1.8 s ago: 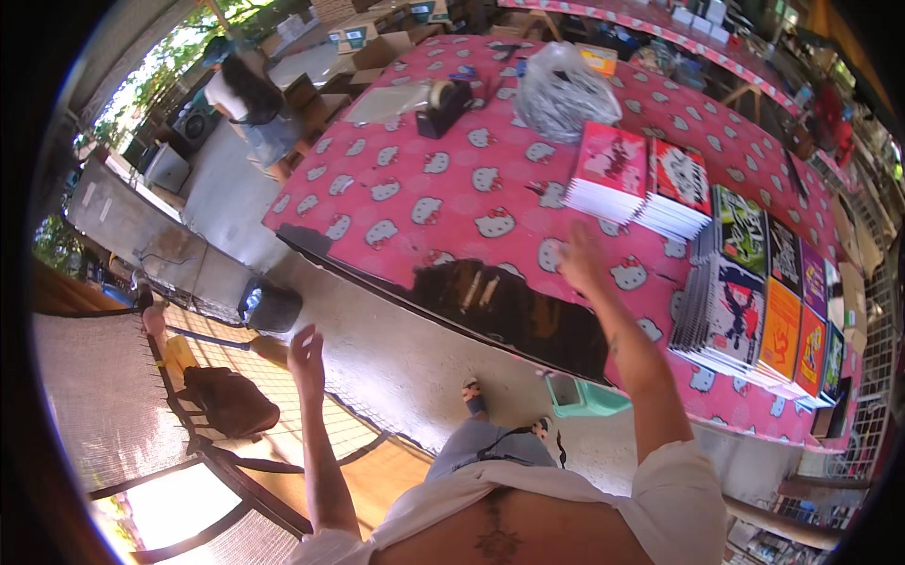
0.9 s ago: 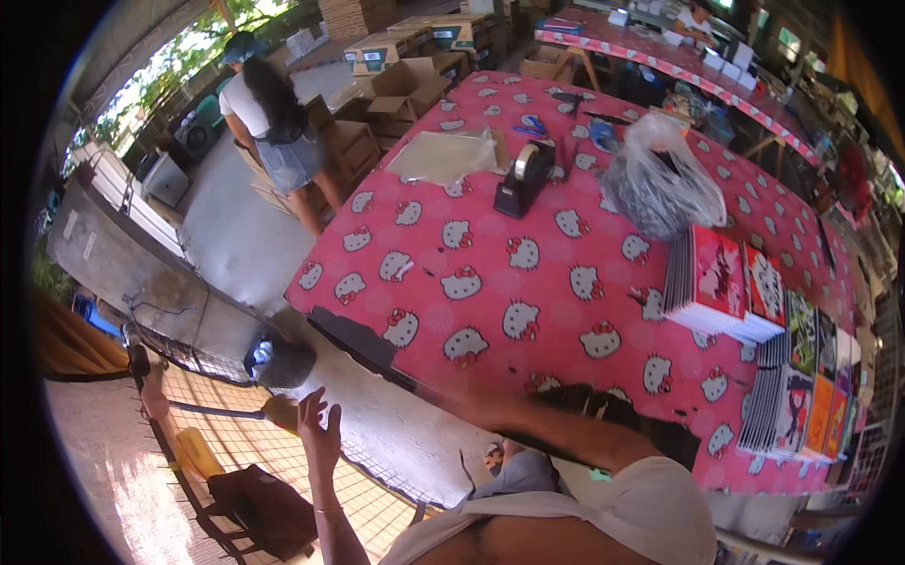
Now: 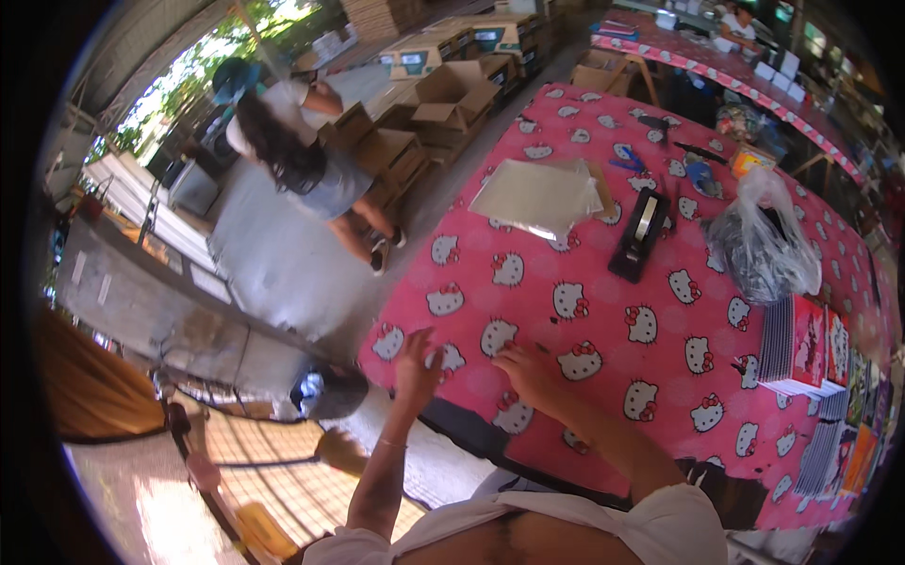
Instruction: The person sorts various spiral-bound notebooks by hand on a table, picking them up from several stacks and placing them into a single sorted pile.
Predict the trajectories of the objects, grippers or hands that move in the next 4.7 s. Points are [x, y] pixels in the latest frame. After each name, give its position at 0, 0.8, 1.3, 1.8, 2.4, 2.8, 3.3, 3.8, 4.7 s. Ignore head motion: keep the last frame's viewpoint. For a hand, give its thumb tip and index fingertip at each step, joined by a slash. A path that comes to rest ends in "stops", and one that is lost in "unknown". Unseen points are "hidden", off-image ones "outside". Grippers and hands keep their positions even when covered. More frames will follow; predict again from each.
clear plastic sheets: [534, 196] [545, 199] [535, 193] [574, 339] [614, 380] [624, 385] [613, 386] stops
left hand: [440, 352]/[433, 330] [496, 212]/[481, 203] [486, 200]/[482, 196] [549, 406]/[568, 386] [519, 457]/[528, 449] [313, 363]/[313, 348] [399, 384]/[390, 352] [420, 471]/[417, 462] [463, 547]/[467, 543]
right hand: [506, 372]/[493, 358] [594, 421]/[593, 417] [584, 411]/[581, 411] [594, 431]/[587, 425] [558, 474]/[559, 460] [522, 407]/[520, 432] [430, 354]/[390, 342] [555, 524]/[566, 522] outside/[538, 563]

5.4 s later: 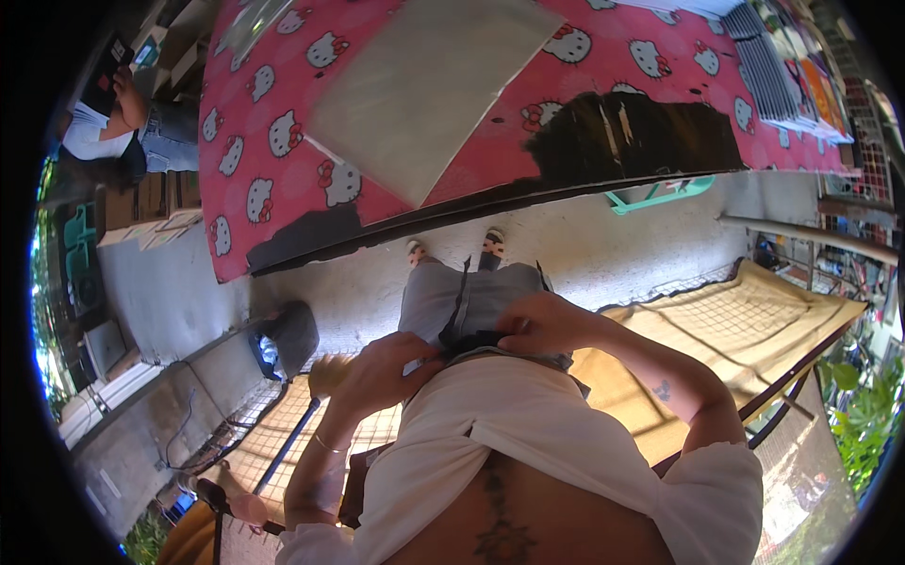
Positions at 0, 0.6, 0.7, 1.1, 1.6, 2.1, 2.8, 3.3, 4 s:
left hand: [435, 367]/[432, 357] [413, 363]/[414, 356] [422, 347]/[422, 331] [434, 244]/[439, 195] [326, 546]/[357, 558] [494, 429]/[506, 419] unknown
right hand: [505, 345]/[503, 329] [494, 338]/[496, 320] [486, 321]/[490, 305] [502, 262]/[484, 230] [650, 518]/[628, 522] [549, 369]/[530, 358] unknown

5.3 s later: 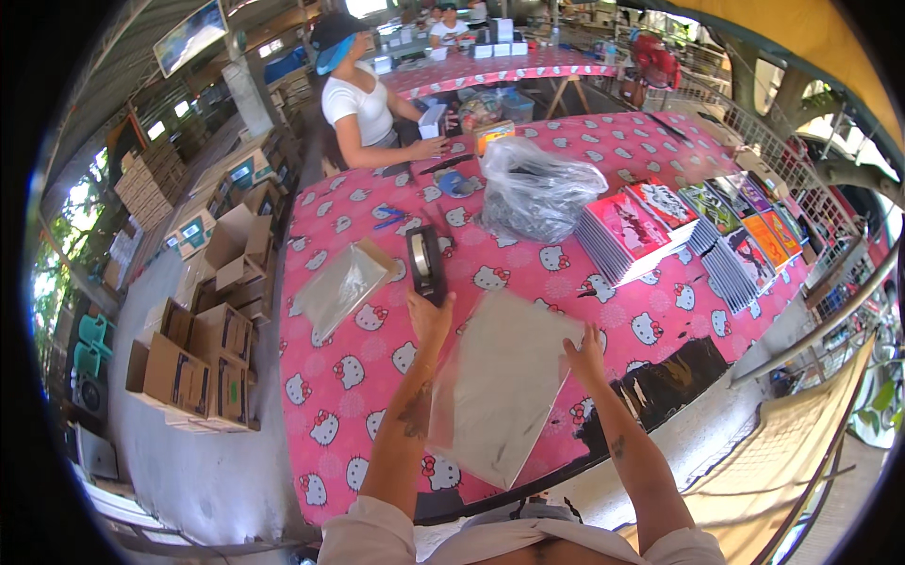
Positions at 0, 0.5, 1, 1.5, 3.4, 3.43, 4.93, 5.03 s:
clear plastic sheets: [502, 384] [512, 389] [543, 317] [582, 373] [553, 363] [554, 361] [555, 355] [557, 351]
black tape dispenser: [426, 264] [422, 293] stops
left hand: [455, 295]/[413, 286] [452, 345]/[415, 335] [499, 313]/[497, 305] [584, 407]/[581, 393] [591, 383]/[587, 371] [594, 384]/[590, 372] [593, 415]/[592, 403] [593, 411]/[593, 402]
right hand: [567, 344]/[588, 322] [584, 358]/[591, 347] [694, 321]/[697, 289] [789, 549]/[774, 561] [620, 345]/[627, 338] [620, 344]/[626, 337] [605, 321]/[607, 301] [614, 315]/[615, 297]

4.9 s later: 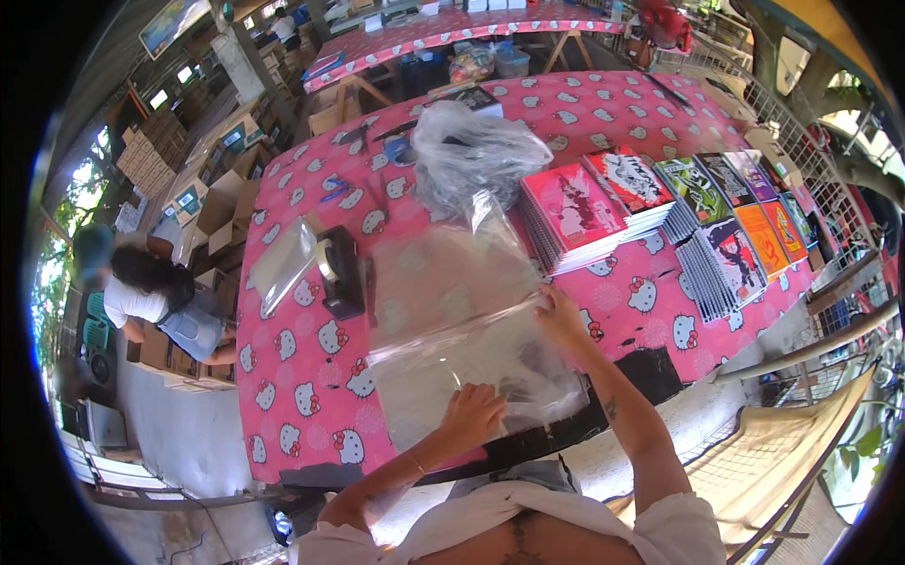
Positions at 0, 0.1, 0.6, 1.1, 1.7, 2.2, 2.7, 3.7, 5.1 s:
clear plastic sheets: [467, 346] [469, 342] [465, 343] [466, 347] [468, 332] [464, 331] [455, 340] [445, 369] [502, 365]
left hand: [501, 417]/[501, 405] [504, 412]/[504, 402] [502, 421]/[500, 408] [472, 383]/[475, 388] [466, 229]/[464, 222] [473, 297]/[472, 270] [378, 364]/[355, 347] [398, 380]/[373, 357] [779, 308]/[787, 279]
right hand: [537, 311]/[543, 287] [547, 305]/[552, 283] [583, 364]/[580, 361] [540, 398]/[549, 382] [534, 407]/[544, 380] [535, 409]/[544, 382] [516, 317]/[521, 293] [517, 349]/[518, 317] unknown

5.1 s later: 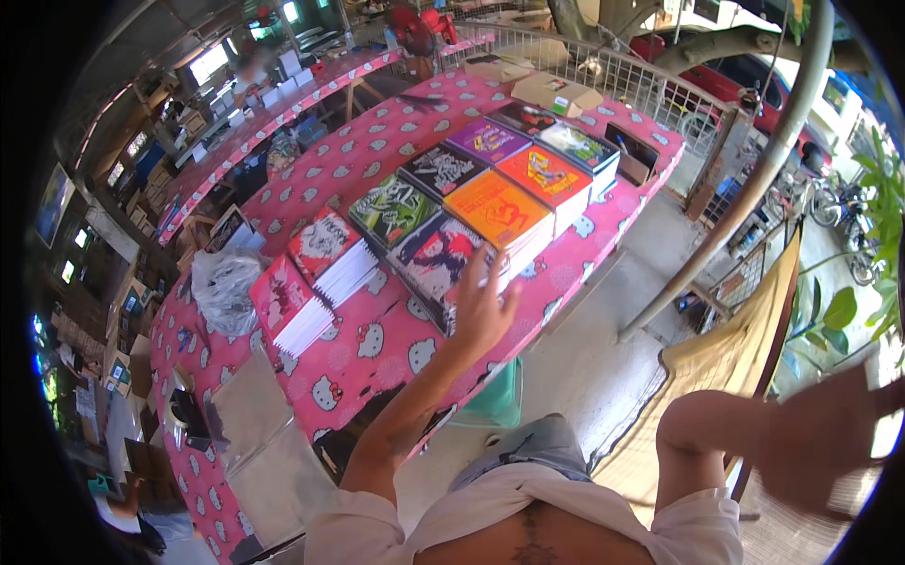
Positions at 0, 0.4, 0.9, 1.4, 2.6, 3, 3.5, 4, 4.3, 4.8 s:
red-orange volleyball notebook: [544, 174] [533, 174] [382, 209] [227, 450] [305, 419] [305, 419] [305, 419] hidden hidden hidden
dark notebook with green and white cover art: [578, 144] [563, 146] [577, 152] [420, 238] [363, 383] hidden hidden hidden hidden hidden
white and navy martial arts notebook: [441, 261] [441, 261] [441, 261] [441, 261] [258, 452] [316, 402] [316, 402] hidden hidden hidden
orange gymnastics notebook: [496, 209] [496, 209] [496, 209] [496, 209] [470, 206] [396, 390] [396, 390] hidden hidden hidden
pink notebook: [280, 295] [280, 295] [280, 295] [280, 295] [280, 295] [280, 295] [260, 381] [320, 387] stops
red and white notebook: [324, 243] [324, 243] [324, 243] [324, 243] [324, 243] [324, 243] [350, 348] [307, 407] [307, 407] hidden
green soccer notebook: [392, 209] [392, 209] [392, 209] [392, 209] [392, 209] [392, 209] [392, 209] [390, 204] [354, 168] [352, 413]
black notebook with white lettering: [443, 168] [443, 168] [443, 168] [443, 168] [443, 168] [443, 168] [443, 168] [443, 168] [465, 141] [386, 372]
left hand: [514, 288]/[500, 251] [573, 198]/[572, 182] [323, 244]/[312, 226] [173, 449]/[156, 429] [206, 452]/[193, 433] [322, 345]/[309, 327] [219, 377]/[222, 367] [397, 210]/[380, 220] [338, 213]/[324, 198] [324, 351]/[311, 332]

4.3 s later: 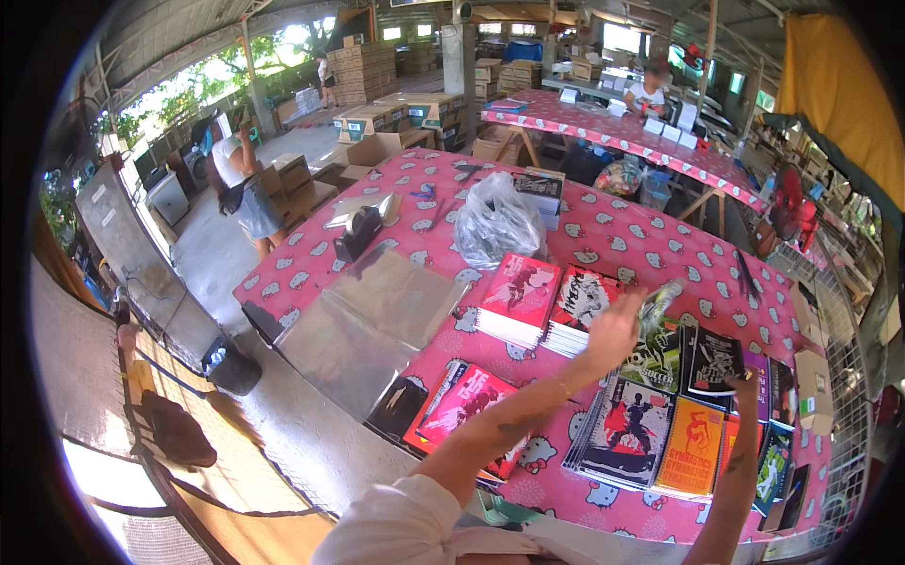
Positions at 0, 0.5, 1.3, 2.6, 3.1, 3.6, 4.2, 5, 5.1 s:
green soccer notebook: [655, 308] [447, 435] [484, 429] [484, 429] hidden hidden hidden hidden hidden
black notebook with white lettering: [715, 363] [494, 436] [523, 440] [523, 440] hidden hidden hidden hidden hidden
purple track and field notebook: [756, 381] [756, 381] [756, 381] [535, 304] [457, 426] [457, 426] [457, 426] hidden hidden
black and red notebook: [782, 393] [782, 393] [782, 393] [667, 395] [510, 429] [510, 429] hidden hidden hidden
red-orange volleyball notebook: [735, 449] [735, 449] [735, 449] [735, 449] [735, 449] [739, 444] [472, 363] [496, 444] [496, 444]
dark notebook with green and white cover art: [772, 468] [772, 468] [772, 468] [772, 468] [772, 468] [753, 454] [515, 426] [530, 447] [530, 447]
white and navy martial arts notebook: [629, 429] [629, 429] [629, 429] [629, 429] [629, 429] [629, 429] [629, 429] [511, 348] [471, 336]
orange gymnastics notebook: [692, 446] [692, 446] [692, 446] [692, 446] [692, 446] [692, 446] [692, 446] [631, 397] [559, 389]
left hand: [610, 319]/[615, 298] [487, 380]/[495, 358] [465, 397]/[454, 364] [480, 288]/[471, 262] [488, 400]/[475, 369] [719, 461]/[732, 448] [461, 437]/[469, 406] [456, 415]/[469, 386] [436, 424]/[453, 397]
right hand: [708, 373]/[721, 355] [493, 465]/[513, 433] [606, 430]/[632, 397] [680, 430]/[726, 402] [579, 453]/[599, 429] [728, 447]/[750, 436] [540, 449]/[524, 434] [643, 434]/[647, 419] [585, 437]/[586, 420]

